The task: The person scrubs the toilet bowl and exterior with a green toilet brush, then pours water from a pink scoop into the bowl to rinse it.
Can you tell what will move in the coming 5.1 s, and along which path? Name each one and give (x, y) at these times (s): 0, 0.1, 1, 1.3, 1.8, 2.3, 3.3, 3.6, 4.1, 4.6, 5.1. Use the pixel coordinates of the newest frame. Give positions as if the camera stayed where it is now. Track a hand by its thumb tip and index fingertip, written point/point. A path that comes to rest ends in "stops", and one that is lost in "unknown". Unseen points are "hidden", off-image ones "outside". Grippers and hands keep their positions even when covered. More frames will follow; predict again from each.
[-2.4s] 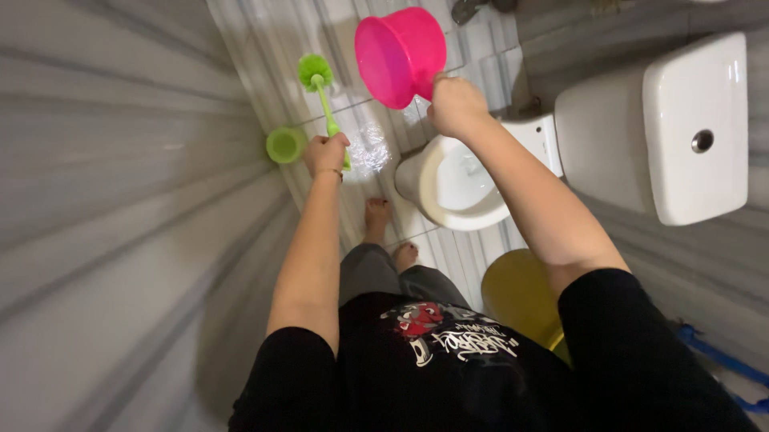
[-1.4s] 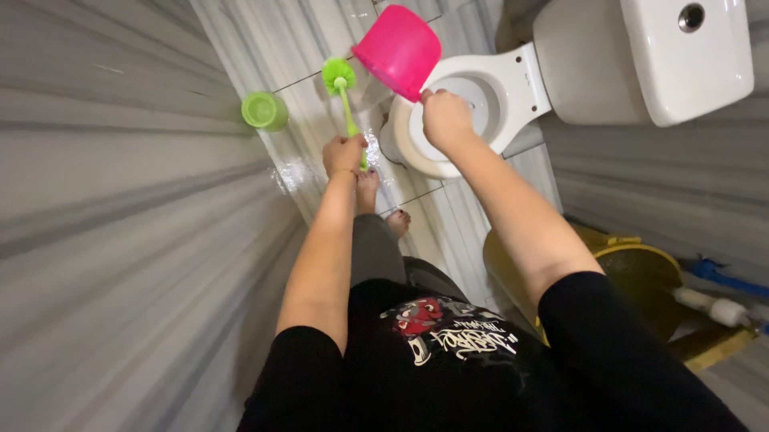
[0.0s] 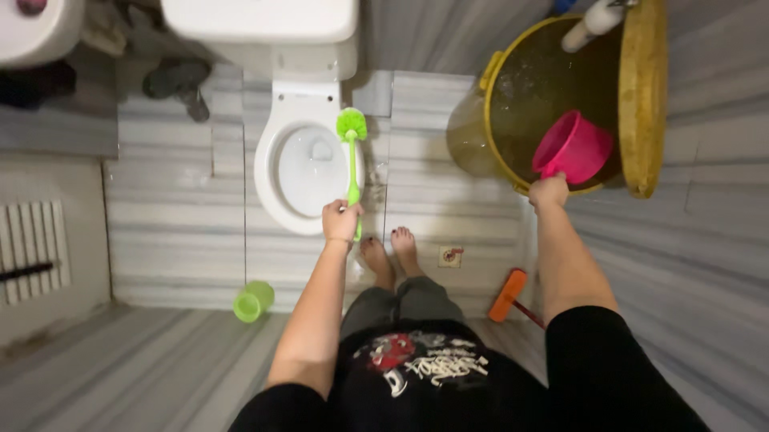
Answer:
green toilet brush: (352, 162) (362, 158) (296, 170) (240, 207) (169, 266) (83, 326) outside outside outside (13, 431) (8, 428)
pink plastic water scoop: (571, 149) (579, 152) (553, 136) (434, 126) (226, 145) (51, 164) outside outside outside outside outside
left hand: (360, 207)/(350, 206) (367, 204)/(356, 202) (318, 213)/(314, 217) (273, 235)/(272, 236) (205, 282)/(208, 282) (126, 328)/(136, 327) (29, 406)/(44, 402) (42, 416)/(56, 414) (52, 418)/(65, 417) (54, 413)/(69, 411) (55, 406)/(70, 405)
right hand: (538, 185)/(551, 172) (544, 197)/(558, 179) (564, 177)/(547, 193) (463, 163)/(462, 179) (266, 158)/(275, 167) (101, 163)/(123, 175) outside outside outside unknown

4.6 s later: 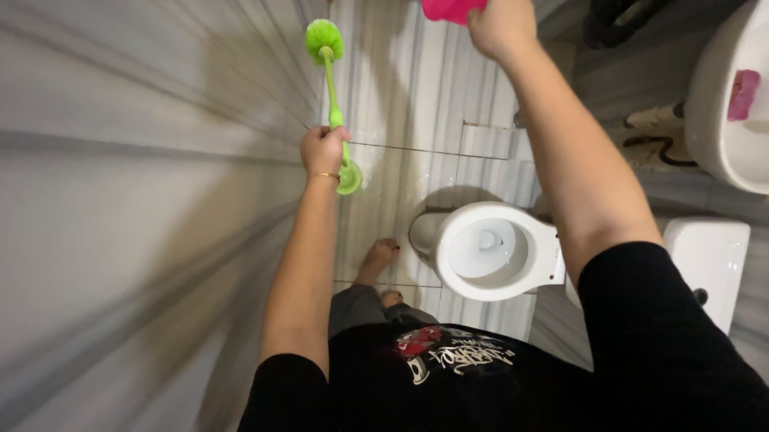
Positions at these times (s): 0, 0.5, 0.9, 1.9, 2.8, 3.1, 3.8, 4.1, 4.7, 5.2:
green toilet brush: (332, 84) (337, 81) (381, 98) (427, 219) (475, 243) (485, 262) (550, 313) (559, 274) (548, 251) (539, 249)
pink plastic water scoop: (419, 29) (418, 48) (440, 81) (459, 263) (549, 410) outside outside stops
left hand: (345, 132)/(338, 137) (352, 135)/(345, 139) (391, 143)/(384, 146) (434, 239)/(437, 246) (462, 268)/(457, 267) (467, 277)/(461, 275) (502, 334)/(501, 325) (493, 308)/(495, 292) (456, 244)/(453, 223) (436, 242)/(435, 222)

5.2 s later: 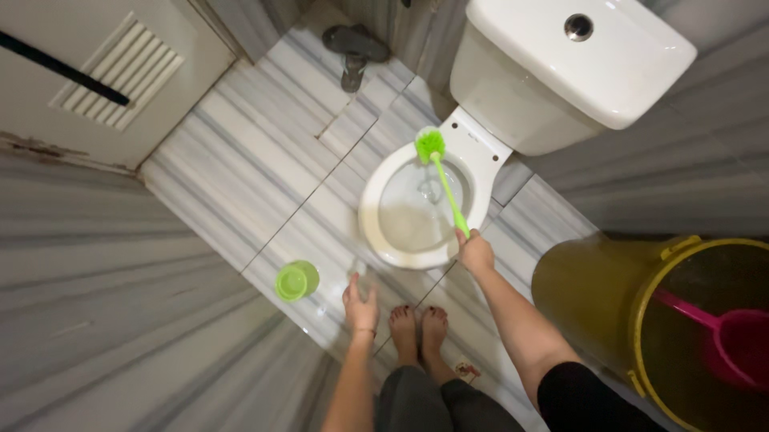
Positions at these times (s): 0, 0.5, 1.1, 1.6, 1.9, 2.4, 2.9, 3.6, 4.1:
green toilet brush: (443, 179) (395, 208) (398, 212) (471, 164) (495, 206) (471, 162) (500, 217) (483, 209) (469, 191)
left hand: (374, 286)/(355, 272) (369, 289)/(349, 276) (363, 290)/(347, 280) (359, 295)/(342, 285) (360, 300)/(343, 289) (361, 303)/(344, 292) (363, 305)/(345, 297) stops
right hand: (456, 230)/(468, 239) (427, 246)/(435, 241) (434, 248)/(448, 248) (480, 212)/(488, 223) (498, 252)/(508, 264) (481, 211)/(486, 228) (499, 269)/(508, 279) (490, 260)/(498, 272) (479, 239)/(486, 252)

